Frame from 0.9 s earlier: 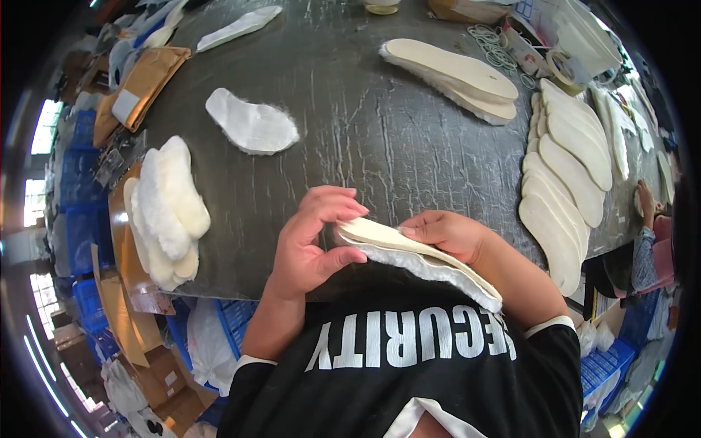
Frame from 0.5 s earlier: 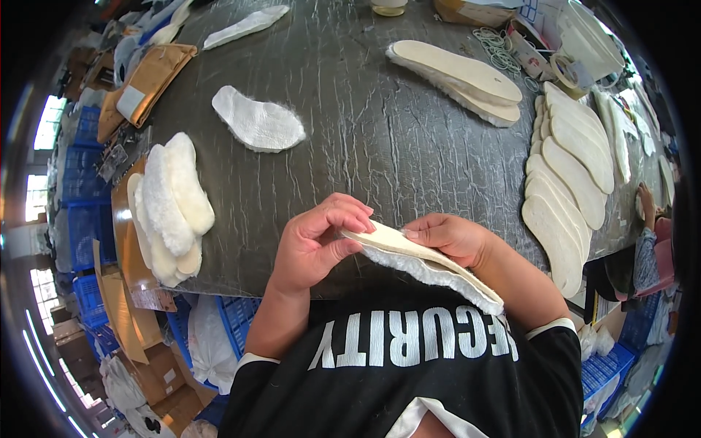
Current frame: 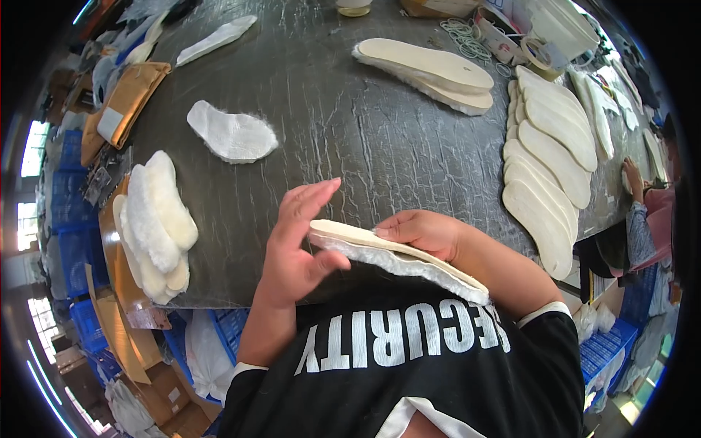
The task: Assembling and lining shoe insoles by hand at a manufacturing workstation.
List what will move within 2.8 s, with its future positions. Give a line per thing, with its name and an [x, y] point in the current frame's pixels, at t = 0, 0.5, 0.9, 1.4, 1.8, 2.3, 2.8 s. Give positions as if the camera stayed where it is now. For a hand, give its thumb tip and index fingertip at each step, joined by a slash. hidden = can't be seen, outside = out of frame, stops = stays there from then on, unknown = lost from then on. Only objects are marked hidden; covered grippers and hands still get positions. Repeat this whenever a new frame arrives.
beige insole with white fleece lining: [400, 255] [400, 259] [393, 263] [373, 250] [373, 229] [369, 214] [337, 203]
left hand: [353, 251]/[345, 213] [380, 265]/[382, 245] [397, 273]/[398, 254] [365, 253]/[362, 246] [384, 254]/[382, 242] [369, 249]/[352, 196] [309, 228]/[284, 202]
right hand: [375, 230]/[363, 247] [367, 237]/[354, 248] [359, 241]/[350, 250] [397, 270]/[390, 246] [395, 255]/[387, 234] [387, 262]/[387, 200] [438, 212]/[452, 168]

